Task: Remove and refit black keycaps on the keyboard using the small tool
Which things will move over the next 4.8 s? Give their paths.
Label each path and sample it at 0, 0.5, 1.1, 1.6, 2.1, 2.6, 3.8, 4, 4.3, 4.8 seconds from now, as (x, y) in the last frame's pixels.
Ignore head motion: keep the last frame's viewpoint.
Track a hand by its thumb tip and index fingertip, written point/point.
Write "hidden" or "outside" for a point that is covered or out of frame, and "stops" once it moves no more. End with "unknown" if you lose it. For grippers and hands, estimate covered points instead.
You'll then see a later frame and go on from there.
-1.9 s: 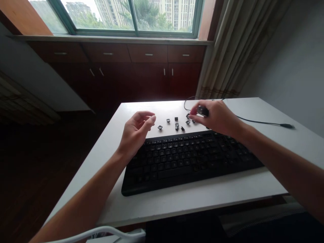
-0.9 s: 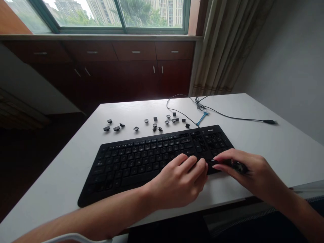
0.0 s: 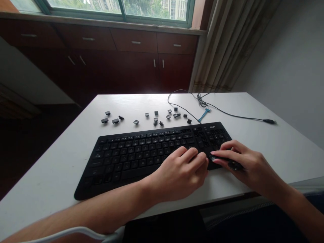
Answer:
small black-handled tool: (234, 165) (236, 163) (280, 138) (291, 132) (279, 133) (238, 99) (216, 113) (217, 113) (215, 114) (214, 116)
left hand: (204, 172)/(206, 161) (203, 172)/(207, 162) (205, 178)/(200, 179) (205, 182)/(198, 186) (205, 182)/(198, 184) (208, 182)/(198, 182) (191, 140)/(191, 135) (144, 97)/(144, 95) (103, 109)/(99, 109) (122, 119)/(118, 119)
right hand: (221, 163)/(213, 154) (221, 162)/(213, 153) (251, 126)/(270, 157) (240, 124)/(258, 156) (249, 122)/(263, 143) (221, 92)/(224, 107) (203, 111)/(209, 114) (204, 110)/(209, 107) (203, 113)/(208, 108) (202, 116)/(206, 110)

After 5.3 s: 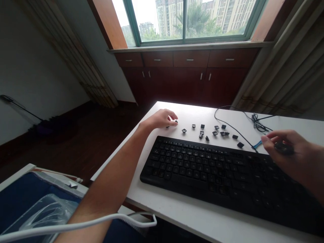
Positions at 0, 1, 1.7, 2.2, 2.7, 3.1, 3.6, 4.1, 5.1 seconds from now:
small black-handled tool: (283, 148) (303, 140) (298, 142) (292, 143) (282, 144) (281, 144) (279, 146) stops
black keycap: (176, 122) (178, 123) (195, 127) (188, 129) (192, 135) stops
left hand: (178, 125)/(178, 121) (180, 126)/(178, 123) (197, 128)/(196, 127) (191, 128)/(188, 127) (194, 135)/(192, 134) (194, 130)/(192, 128) (184, 118)/(182, 117) (180, 120)/(172, 120) (171, 129)/(166, 127)
right hand: (264, 142)/(271, 138) (283, 132)/(286, 130) (278, 134)/(281, 131) (274, 136)/(275, 132) (265, 140)/(267, 136) (263, 141)/(265, 137) (262, 142)/(263, 137) (260, 144)/(261, 139) (260, 145)/(262, 140)

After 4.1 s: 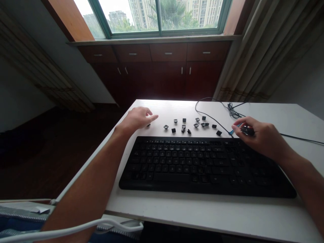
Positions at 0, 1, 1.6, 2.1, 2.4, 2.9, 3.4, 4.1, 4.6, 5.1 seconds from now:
small black-handled tool: (248, 130) (248, 131) (248, 131) (248, 131) (247, 130) (246, 130) (246, 131) (231, 125) (221, 121) (230, 123)
black keycap: (183, 130) (183, 130) (183, 130) (183, 130) (181, 131) (183, 127) (185, 127) (190, 134) stops
left hand: (160, 117)/(153, 118) (150, 128)/(146, 126) (172, 125)/(168, 123) (183, 133)/(187, 131) (182, 134)/(185, 133) (183, 130)/(188, 128) (187, 133)/(188, 125) (193, 140)/(193, 133) (194, 138)/(194, 131) (194, 137)/(194, 131)
right hand: (234, 130)/(235, 125) (234, 131)/(236, 126) (234, 130)/(236, 126) (234, 130)/(236, 126) (234, 130)/(236, 126) (234, 130)/(235, 127) (233, 130)/(233, 127) (221, 126)/(219, 123) (212, 126)/(214, 126) (217, 128)/(217, 126)

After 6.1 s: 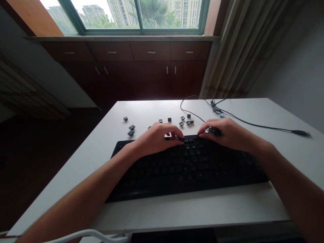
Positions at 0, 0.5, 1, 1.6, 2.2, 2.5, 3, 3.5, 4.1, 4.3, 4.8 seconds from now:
small black-handled tool: (215, 131) (227, 117) (226, 118) (215, 130) (213, 135) (213, 137) (213, 137) (216, 133) (212, 115) (231, 107) (210, 134)
black keycap: (181, 140) (182, 139) (176, 128) (165, 107) (173, 123) (174, 126) (175, 126) (175, 127) (177, 129) (178, 130) (179, 131)
black keycap: (199, 135) (210, 118) (210, 119) (199, 132) (196, 137) (196, 139) (197, 138) (197, 138) hidden hidden hidden
left hand: (182, 143)/(184, 139) (183, 142)/(185, 139) (179, 132)/(179, 127) (165, 110)/(166, 105) (174, 128)/(175, 120) (176, 131)/(178, 124) (176, 132)/(178, 125) (176, 133)/(178, 125) (179, 135)/(180, 127) (180, 135)/(181, 129) (181, 137)/(181, 131)
right hand: (203, 135)/(200, 134) (212, 121)/(209, 117) (211, 122)/(209, 118) (203, 134)/(201, 133) (201, 140)/(200, 141) (201, 142)/(201, 144) (202, 142)/(199, 142) (203, 142)/(204, 140) (191, 110)/(208, 127) (205, 100)/(225, 120) (200, 143)/(197, 140)

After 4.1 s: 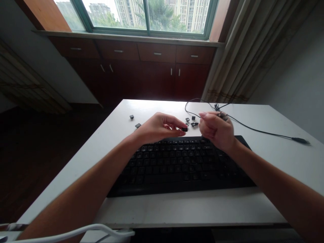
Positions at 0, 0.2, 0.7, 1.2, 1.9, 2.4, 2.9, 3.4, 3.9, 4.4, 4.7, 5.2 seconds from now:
small black-handled tool: (222, 117) (240, 111) (215, 135) (224, 133) (220, 136) (246, 113) (235, 118) (212, 133) (220, 134) (220, 134) (216, 134) (216, 134)
black keycap: (185, 129) (186, 129) (186, 131) (186, 132) (186, 132) (186, 132) (187, 134) (191, 133) (205, 140) (203, 139) stops
left hand: (187, 134)/(187, 127) (188, 135)/(188, 129) (188, 136)/(188, 131) (189, 137)/(189, 132) (188, 136)/(189, 132) (188, 136)/(189, 131) (189, 137)/(190, 133) (191, 139)/(189, 132) (190, 144)/(191, 143) (191, 147)/(191, 144) (190, 147)/(191, 145) (189, 149)/(191, 147)
right hand: (202, 111)/(217, 128) (217, 102)/(233, 123) (205, 143)/(202, 141) (212, 141)/(208, 139) (211, 143)/(207, 141) (223, 103)/(237, 125) (213, 111)/(221, 127) (196, 138)/(192, 132) (209, 143)/(206, 139) (207, 143)/(204, 139) stops

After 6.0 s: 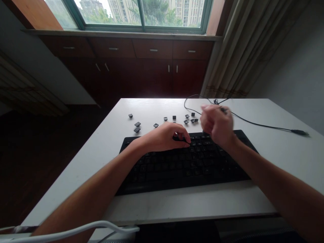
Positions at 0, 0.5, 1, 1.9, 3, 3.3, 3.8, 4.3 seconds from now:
small black-handled tool: (223, 111) (215, 127) (205, 121) (199, 117) (212, 113) (215, 118) (211, 120) (211, 120)
left hand: (188, 146)/(191, 145) (187, 146)/(190, 145) (171, 124)/(173, 127) (169, 127)/(172, 129) (173, 129)/(175, 129) (174, 130)/(174, 128) (174, 130)/(177, 129) (174, 130)/(175, 133)
right hand: (203, 107)/(217, 126) (200, 130)/(209, 131) (197, 125)/(196, 122) (195, 123)/(189, 119) (203, 119)/(199, 116) (207, 121)/(203, 119) (205, 122)/(201, 119) (205, 123)/(202, 121)

